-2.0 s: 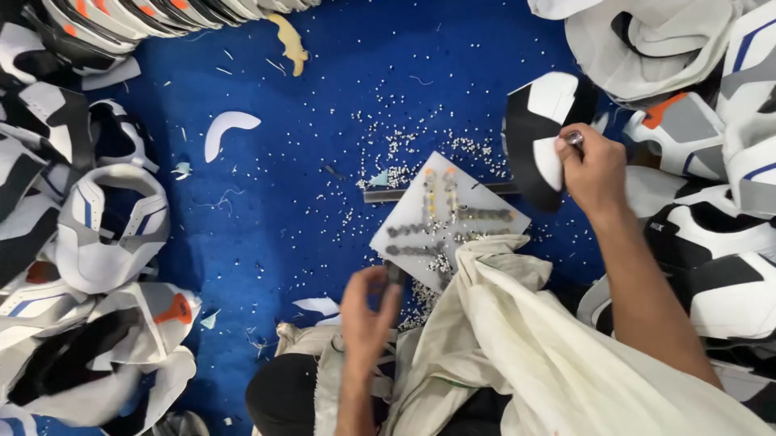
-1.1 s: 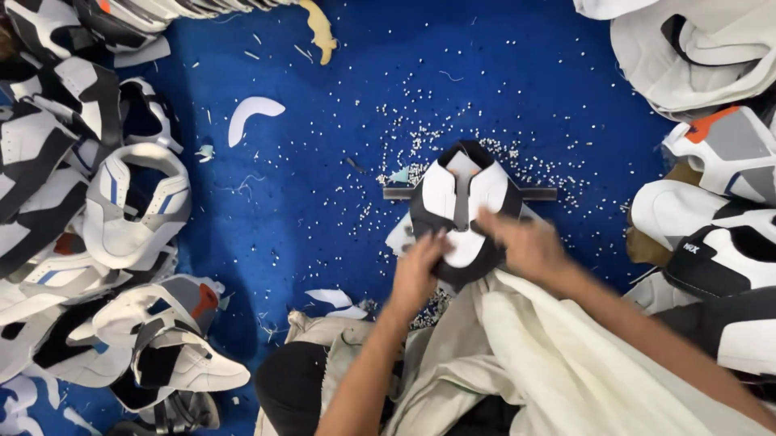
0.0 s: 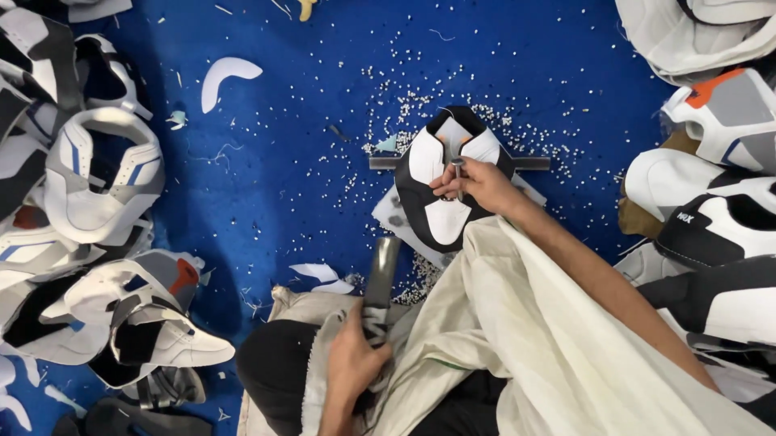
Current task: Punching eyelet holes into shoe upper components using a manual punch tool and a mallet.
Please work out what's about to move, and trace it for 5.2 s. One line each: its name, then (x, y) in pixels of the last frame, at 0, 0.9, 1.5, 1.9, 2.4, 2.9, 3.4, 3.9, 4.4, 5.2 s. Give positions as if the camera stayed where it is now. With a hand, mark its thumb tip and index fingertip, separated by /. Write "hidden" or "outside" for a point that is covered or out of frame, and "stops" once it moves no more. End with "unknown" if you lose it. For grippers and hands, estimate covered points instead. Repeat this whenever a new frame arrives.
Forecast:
flat metal bar mallet with wrapped handle: (380, 291) (391, 243) (438, 233) (382, 345) (378, 319) (386, 268) (417, 234) (413, 220) (316, 417) (372, 335)
small metal hole punch: (458, 173) (468, 155) (462, 156) (458, 157) (457, 141) (468, 135) (476, 130) (499, 117) (433, 166) (431, 174)
left hand: (386, 343)/(360, 295) (418, 290)/(392, 275) (435, 284)/(412, 276) (438, 291)/(402, 272) (443, 294)/(410, 277) (448, 291)/(415, 271) (445, 291)/(412, 271) (429, 272)/(404, 264) (413, 380)/(368, 359) (422, 291)/(391, 272)
right hand: (452, 177)/(450, 179) (460, 160)/(455, 170) (455, 189)/(439, 179) (456, 159)/(446, 161) (455, 148)/(446, 148) (465, 133)/(458, 138) (476, 121)/(469, 126) (489, 120)/(480, 124) (430, 176)/(424, 178) (431, 176)/(421, 176)

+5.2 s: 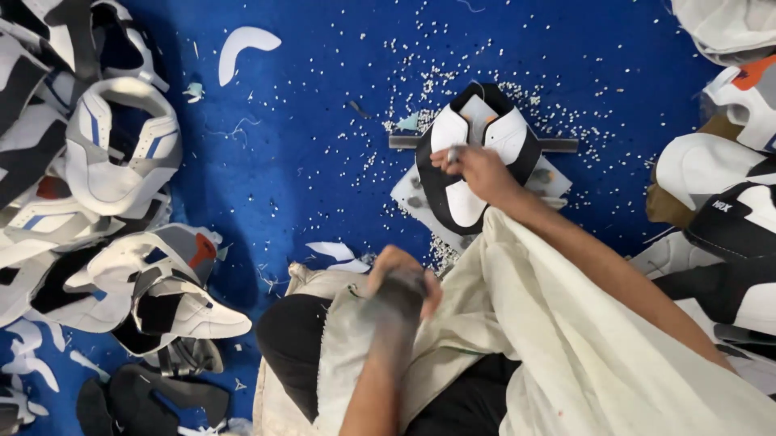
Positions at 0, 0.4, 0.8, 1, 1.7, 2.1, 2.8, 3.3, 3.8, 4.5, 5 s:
flat metal bar mallet with wrapped handle: (388, 317) (358, 335) (375, 228) (408, 254) (426, 206) (431, 188) (405, 269) stops
small metal hole punch: (453, 157) (454, 125) (456, 116) (458, 146) (474, 111) (551, 79) (711, 13) (720, 18) (609, 110) (501, 199) (474, 145)
black and white shoe upper: (475, 157) (471, 150) (469, 146) (472, 165) (477, 161) (474, 171) (456, 165) hidden hidden hidden hidden
white and grey shoe upper with blue stripes: (725, 27) (725, 27) (725, 27) (725, 27) (725, 27) (725, 27) outside outside (476, 174) (486, 164) (491, 140)
left hand: (440, 276)/(409, 256) (434, 285)/(401, 268) (433, 266)/(403, 250) (437, 259)/(408, 237) (441, 259)/(413, 250) (424, 249)/(397, 240) (427, 172)/(398, 165) (338, 212)/(340, 201) (392, 166)/(389, 156) (438, 228)/(467, 198) (427, 287)/(400, 250)
right hand: (453, 160)/(442, 160) (446, 136)/(440, 138) (454, 120)/(449, 125) (455, 145)/(447, 145) (465, 109)/(460, 115) (454, 144)/(445, 134) (709, 22)/(688, 10) (726, 29)/(723, 12) (484, 168)/(505, 114) (509, 200)/(486, 177) (465, 157)/(466, 155)

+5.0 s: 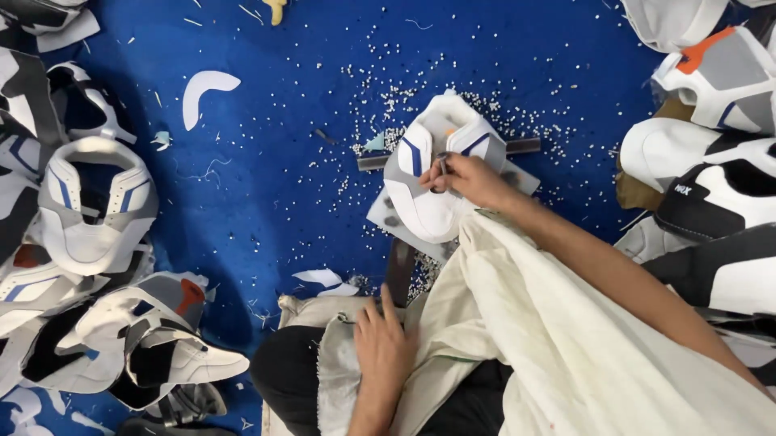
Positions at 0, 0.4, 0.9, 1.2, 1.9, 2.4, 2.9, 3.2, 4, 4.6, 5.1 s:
flat metal bar mallet with wrapped handle: (398, 281) (384, 299) (407, 286) (395, 264) (410, 241) (423, 233) (419, 226) (360, 282) (396, 274) (323, 299) (397, 242)
small metal hole punch: (443, 168) (444, 176) (447, 195) (450, 159) (450, 171) (445, 173) (442, 168) (454, 136) (451, 154) (425, 164) (430, 161)
white and grey shoe upper with blue stripes: (443, 167) (441, 175) (443, 181) (443, 180) (442, 173) (441, 174) (443, 176) (443, 176) (437, 184) (443, 173) (446, 170)
left hand: (416, 313)/(383, 279) (398, 350)/(365, 307) (438, 293)/(420, 285) (420, 312)/(399, 297) (431, 287)/(410, 275) (434, 286)/(411, 275) (434, 276)/(411, 262) (433, 285)/(401, 270) (423, 257)/(406, 258) (400, 332)/(369, 321) (421, 289)/(395, 278)
right hand: (436, 181)/(436, 179) (445, 186)/(432, 185) (442, 201)/(427, 190) (447, 163)/(443, 166) (447, 174)/(436, 176) (450, 181)/(437, 173) (446, 174)/(436, 166) (449, 144)/(443, 146) (446, 154)/(436, 144) (419, 172)/(414, 172) (422, 170)/(414, 168)

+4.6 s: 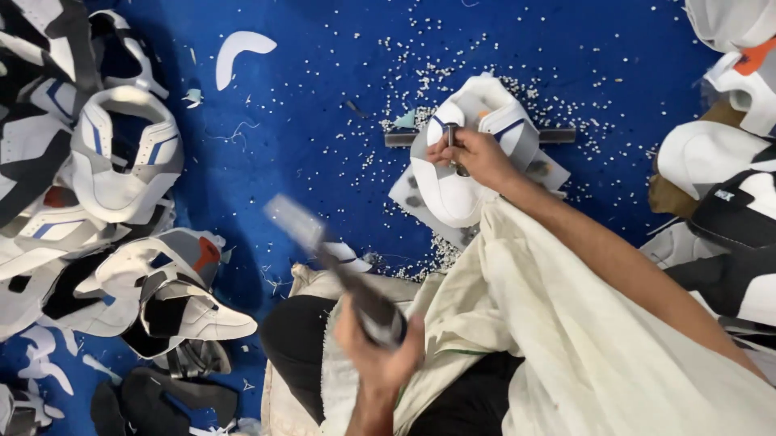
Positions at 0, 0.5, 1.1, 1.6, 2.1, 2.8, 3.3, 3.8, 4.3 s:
flat metal bar mallet with wrapped handle: (339, 272) (416, 219) (397, 215) (404, 207) (402, 202) (331, 337) (399, 276) (399, 272) (399, 267)
small metal hole punch: (451, 140) (457, 138) (459, 118) (463, 109) (465, 95) (463, 97) (556, 78) (692, 30) outside
white and grey shoe upper with blue stripes: (470, 151) (473, 149) (472, 149) (476, 148) (475, 149) (470, 155) (472, 159) (482, 138) hidden
white and grey shoe upper with blue stripes: (730, 23) (730, 23) (730, 23) (730, 23) (730, 23) (730, 23) (730, 23) outside outside
left hand: (416, 312)/(385, 299) (437, 269)/(410, 256) (437, 261)/(409, 245) (439, 255)/(411, 246) (439, 256)/(410, 243) (425, 285)/(385, 257) (410, 319)/(375, 302) (449, 144)/(417, 140) (358, 250)/(358, 243)
right hand: (444, 148)/(439, 148) (447, 146)/(439, 144) (452, 124)/(446, 128) (453, 120)/(449, 123) (459, 100)/(452, 104) (451, 101)/(450, 101) (556, 66)/(543, 71) (673, 40)/(703, 15) outside/(688, 1)

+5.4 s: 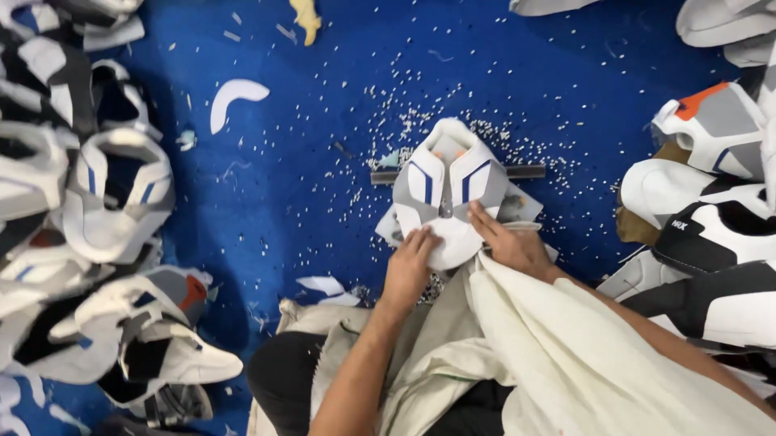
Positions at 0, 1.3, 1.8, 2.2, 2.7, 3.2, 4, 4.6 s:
flat metal bar mallet with wrapped handle: hidden (380, 276) (404, 242) (343, 405) (361, 324) (372, 286) (419, 232) (406, 227)
small metal hole punch: hidden (444, 195) (462, 166) (452, 190) (445, 166) (449, 157) (462, 160) (478, 132)
white and grey shoe upper with blue stripes: (447, 194) (444, 182) (447, 175) (443, 189) (439, 179) (441, 180) (447, 189) (446, 187)
left hand: (418, 254)/(440, 234) (403, 351)/(362, 294) (425, 293)/(402, 283) (422, 324)/(384, 313) (430, 303)/(400, 293) (428, 289)/(402, 281) (434, 280)/(411, 268) (430, 276)/(408, 265)
right hand: (480, 238)/(468, 210) (446, 206)/(438, 205) (453, 183)/(446, 184) (448, 194)/(442, 194) (445, 172)/(437, 172) (446, 159)/(441, 163) (459, 164)/(447, 159) (470, 136)/(463, 139)

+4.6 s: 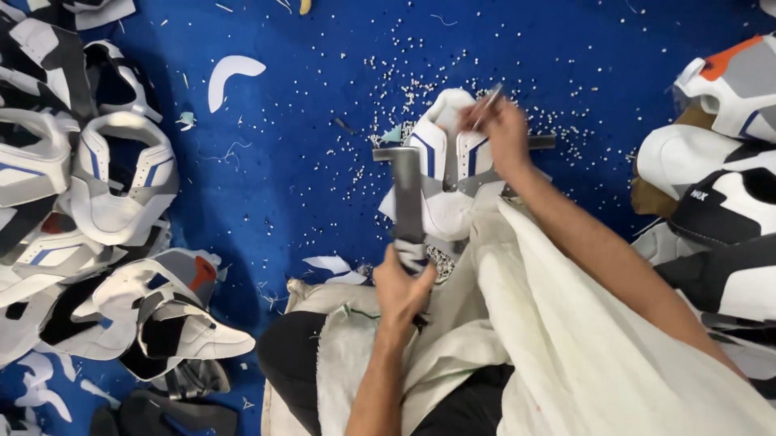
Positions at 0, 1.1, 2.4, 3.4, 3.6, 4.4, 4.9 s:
flat metal bar mallet with wrapped handle: (409, 208) (308, 323) (390, 214) (399, 220) (378, 276) (380, 282) hidden
small metal hole punch: (485, 108) (434, 158) (445, 138) (431, 141) (515, 100) outside (508, 192)
white and grey shoe upper with blue stripes: (451, 166) (453, 164) (456, 165) (450, 176) (448, 171) (170, 79) (8, 146)
white and grey shoe upper with blue stripes: hidden hidden hidden hidden hidden outside (446, 188)
left hand: (434, 258)/(412, 247) (409, 300)/(382, 284) (419, 264)/(396, 256) (416, 270)/(389, 261) (390, 324)/(355, 312) (302, 201)/(300, 198) (409, 209)/(406, 181)
right hand: (476, 112)/(468, 115) (428, 162)/(423, 164) (441, 148)/(431, 138) (435, 142)/(424, 135) (513, 90)/(503, 92) outside (483, 193)/(484, 161)

